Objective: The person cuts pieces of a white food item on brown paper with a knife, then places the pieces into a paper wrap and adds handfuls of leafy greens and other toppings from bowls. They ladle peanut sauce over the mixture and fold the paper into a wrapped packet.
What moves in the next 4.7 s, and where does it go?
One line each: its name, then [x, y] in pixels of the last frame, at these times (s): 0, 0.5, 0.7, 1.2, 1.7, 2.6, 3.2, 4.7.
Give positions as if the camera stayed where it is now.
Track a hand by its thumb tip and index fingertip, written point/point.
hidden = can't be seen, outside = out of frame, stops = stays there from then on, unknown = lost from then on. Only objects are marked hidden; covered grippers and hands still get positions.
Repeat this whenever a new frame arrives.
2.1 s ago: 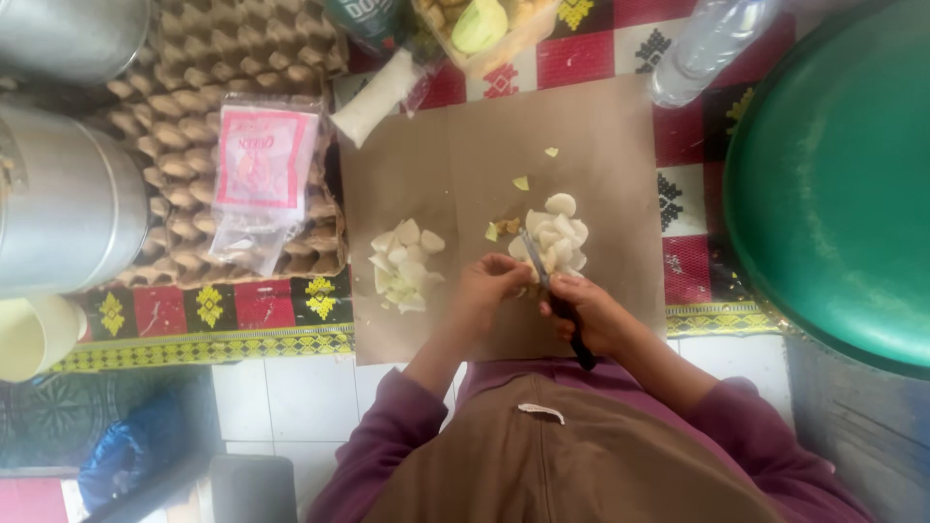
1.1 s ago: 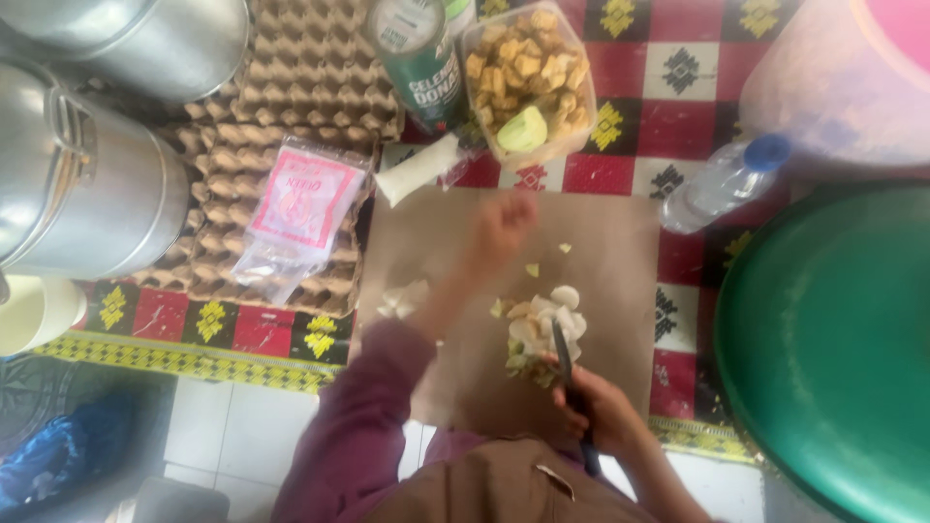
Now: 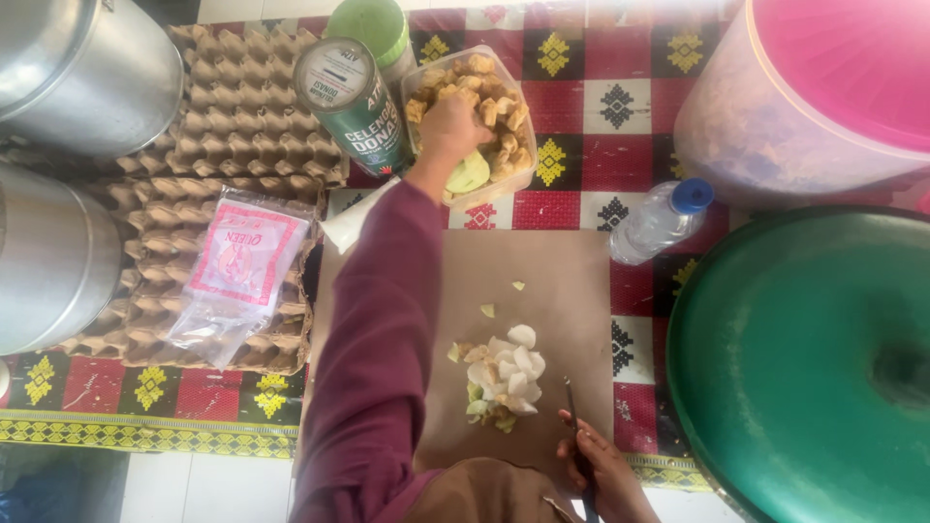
black-handled knife: [577, 439] [512, 423] [414, 418] [429, 436] [417, 440] [386, 456] [395, 439] [414, 273]
fried tofu piece: hidden [415, 321] [387, 404] [361, 413] [365, 423] [358, 424] [353, 418] [341, 412]
left hand: [497, 131]/[475, 115] [426, 335]/[434, 303] [400, 403]/[406, 386] [373, 412]/[388, 398] [379, 411]/[387, 411] [375, 432]/[380, 419] [370, 418]/[379, 401] [355, 414]/[354, 407]
right hand: [580, 435]/[562, 416] [501, 399]/[491, 365] [415, 419]/[404, 392] [417, 418]/[415, 397] [408, 428]/[399, 407] [374, 447]/[366, 415] [391, 422]/[381, 408] [428, 279]/[415, 249]

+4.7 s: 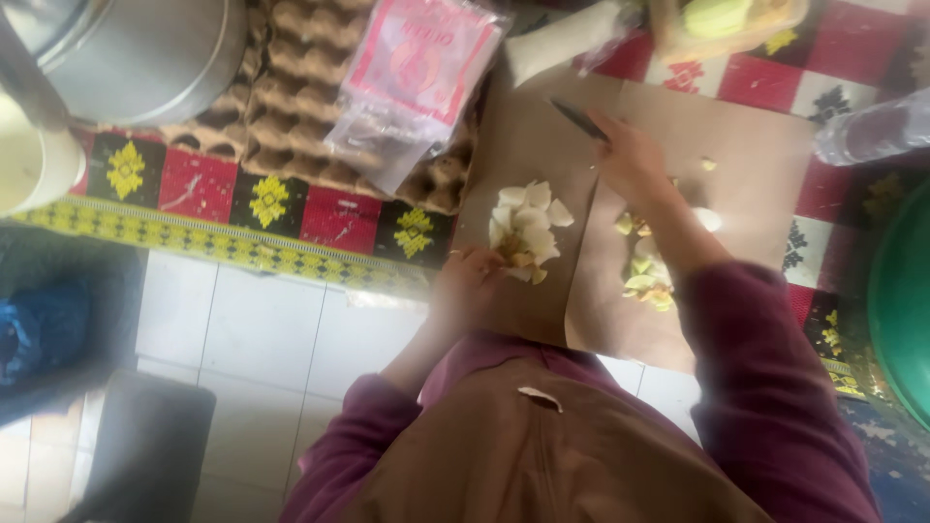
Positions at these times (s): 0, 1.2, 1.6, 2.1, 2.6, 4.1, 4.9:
black-handled knife: [593, 129] [599, 105] stops
brown wrapping paper sheet: [683, 232] [667, 244] [689, 246] [697, 289] [691, 273] hidden hidden
pile of white food slices: [654, 269] [652, 259] [676, 266] [699, 312] hidden hidden hidden
left hand: [498, 269]/[498, 262] [559, 327]/[550, 278] [591, 303]/[576, 277] [641, 356]/[668, 309] [657, 269]/[661, 261] unknown
right hand: [601, 140]/[593, 102] [719, 384]/[750, 355] [767, 315]/[787, 277] [714, 305]/[698, 297] [697, 297]/[689, 297] [782, 369]/[790, 334] [671, 255]/[665, 235]

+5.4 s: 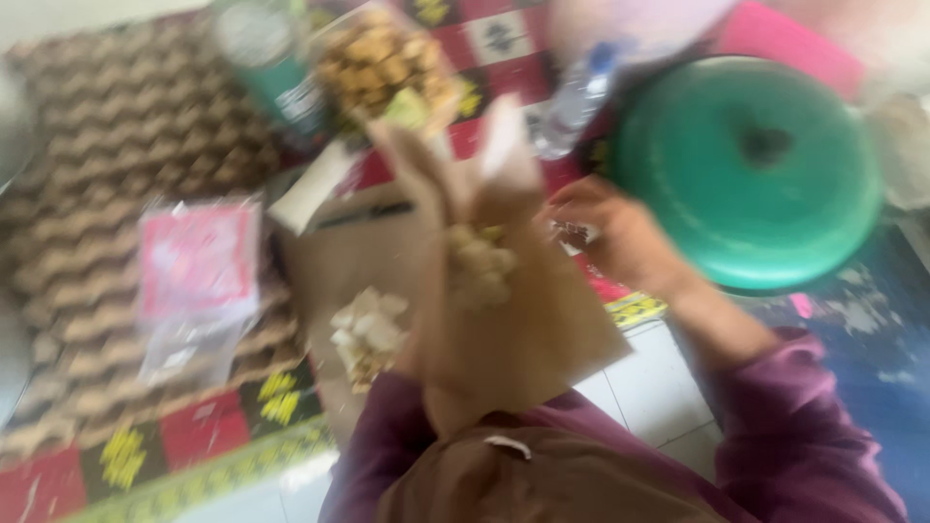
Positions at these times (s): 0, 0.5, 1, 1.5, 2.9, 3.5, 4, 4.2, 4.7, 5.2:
brown wrapping paper sheet: hidden hidden hidden hidden [927, 351] outside outside outside stops
pile of white food slices: hidden hidden hidden hidden [910, 343] outside outside outside outside outside
large green lid: [751, 171] [727, 182] outside [649, 32] outside stops
right hand: [569, 237]/[555, 218] [729, 157]/[734, 132] outside [704, 88]/[709, 18] outside outside outside outside outside outside

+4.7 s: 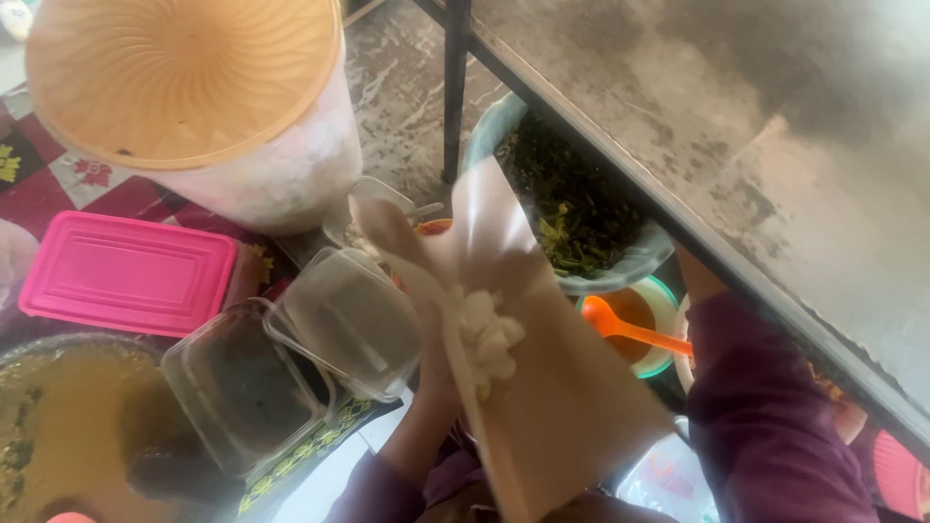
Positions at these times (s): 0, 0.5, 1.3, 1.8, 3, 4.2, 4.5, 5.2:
brown wrapping paper sheet: [509, 349] [507, 357] [524, 360] [532, 355] [508, 374] [514, 364] [513, 368] [519, 355]
pile of white food slices: [484, 337] [483, 351] [498, 354] [501, 338] [470, 344] [471, 337] [471, 338] [475, 328]
portion of dark leafy greens: hidden hidden [573, 229] [562, 253] [484, 387] [484, 379] [487, 380] [491, 370]
portion of pale cabbage: hidden hidden hidden hidden hidden [531, 213] [504, 190] [539, 219]
left hand: [433, 294]/[481, 319] [434, 309]/[474, 336] [458, 307]/[492, 326] [460, 298]/[493, 324] [421, 352]/[453, 332] [428, 338]/[477, 328] [431, 337]/[485, 330] [435, 329]/[488, 322]
right hand: [642, 154]/[650, 123] [617, 218]/[599, 204] [575, 244]/[577, 214] [577, 267]/[559, 239] [559, 218]/[546, 211] [535, 212]/[532, 204] [521, 209]/[505, 182] [558, 230]/[548, 214]

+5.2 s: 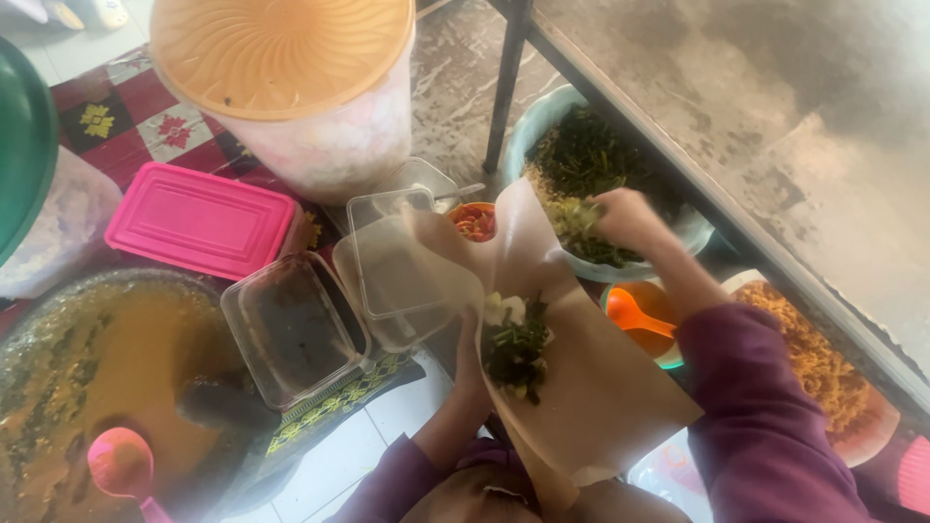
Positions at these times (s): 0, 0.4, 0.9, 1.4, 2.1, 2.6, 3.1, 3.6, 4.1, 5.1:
brown wrapping paper sheet: [545, 341] [554, 342] [557, 349] [549, 339] [535, 359] [517, 450] outside outside outside outside
pink plastic ladle: [137, 485] [137, 485] [137, 485] [137, 485] [137, 485] [137, 485] [137, 485] [137, 485] [137, 485] [159, 432]
dark stone pestle: [230, 405] [230, 405] [230, 405] [230, 405] [230, 405] [230, 405] [230, 405] [230, 405] [249, 354] [175, 296]
metal serving spoon: hidden hidden [539, 323] [687, 244] [687, 231] [687, 231] [687, 231] hidden hidden hidden
portion of dark leafy greens: [516, 353] [526, 343] [528, 369] [522, 367] [509, 388] [498, 488] outside outside outside outside
portion of pale cabbage: [574, 218] [583, 271] [526, 337] [522, 332] [510, 351] [486, 447] outside outside outside outside
left hand: [465, 308]/[517, 307] [469, 298]/[529, 301] [478, 300]/[519, 297] [474, 300]/[517, 299] [457, 324]/[502, 317] [407, 439]/[447, 405] outside/[398, 503] outside outside outside
right hand: [591, 230]/[583, 214] [578, 295]/[562, 265] [564, 322]/[518, 307] [616, 227]/[602, 214] [609, 192]/[602, 183] [590, 221]/[583, 209] [460, 483]/[430, 477] [295, 433]/[275, 419] [280, 344]/[242, 314] [241, 396]/[209, 369]

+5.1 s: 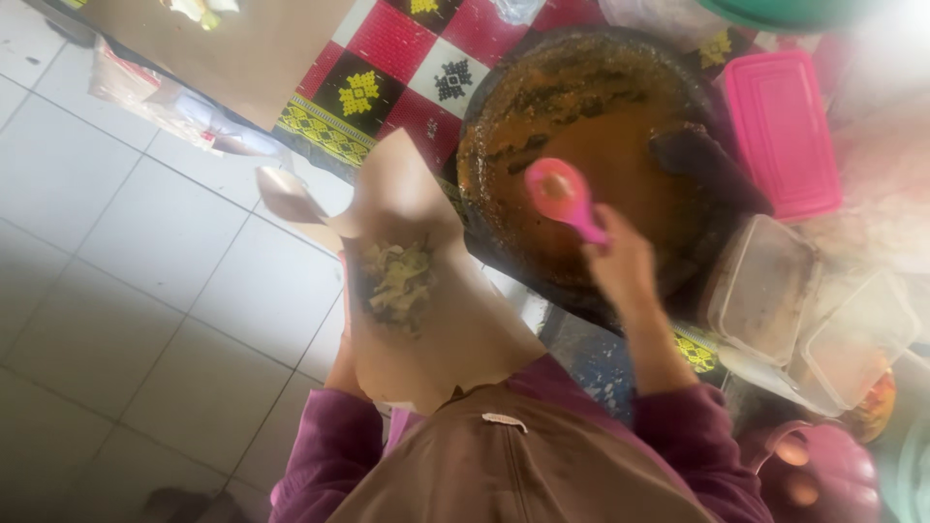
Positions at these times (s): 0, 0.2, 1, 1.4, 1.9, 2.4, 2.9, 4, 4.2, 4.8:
brown wrapping paper sheet: [414, 283] [423, 275] [462, 272] stops
pink plastic ladle: [573, 208] [633, 206] [591, 225] [547, 230] [475, 276] [586, 198] [617, 223] [484, 262] [522, 228] [510, 246]
portion of pale cabbage: [400, 279] [407, 269] [448, 271] [450, 267] [451, 289] [446, 279] [455, 277] [453, 285] [449, 287] [452, 279]
left hand: [341, 242]/[398, 224] [348, 234]/[406, 218] [381, 242]/[443, 246] [382, 239]/[445, 227] [387, 230]/[451, 239] [382, 233]/[440, 239] [387, 246]/[440, 238] [385, 241]/[454, 234] [382, 239]/[452, 227] [390, 238]/[455, 233]
right hand: [588, 240]/[600, 202] [651, 241]/[653, 216] [612, 255]/[617, 231] [579, 261]/[576, 239] [529, 317]/[528, 294] [612, 240]/[619, 210] [633, 257]/[636, 242] [530, 298]/[525, 279] [568, 266]/[555, 242] [569, 283]/[562, 255]

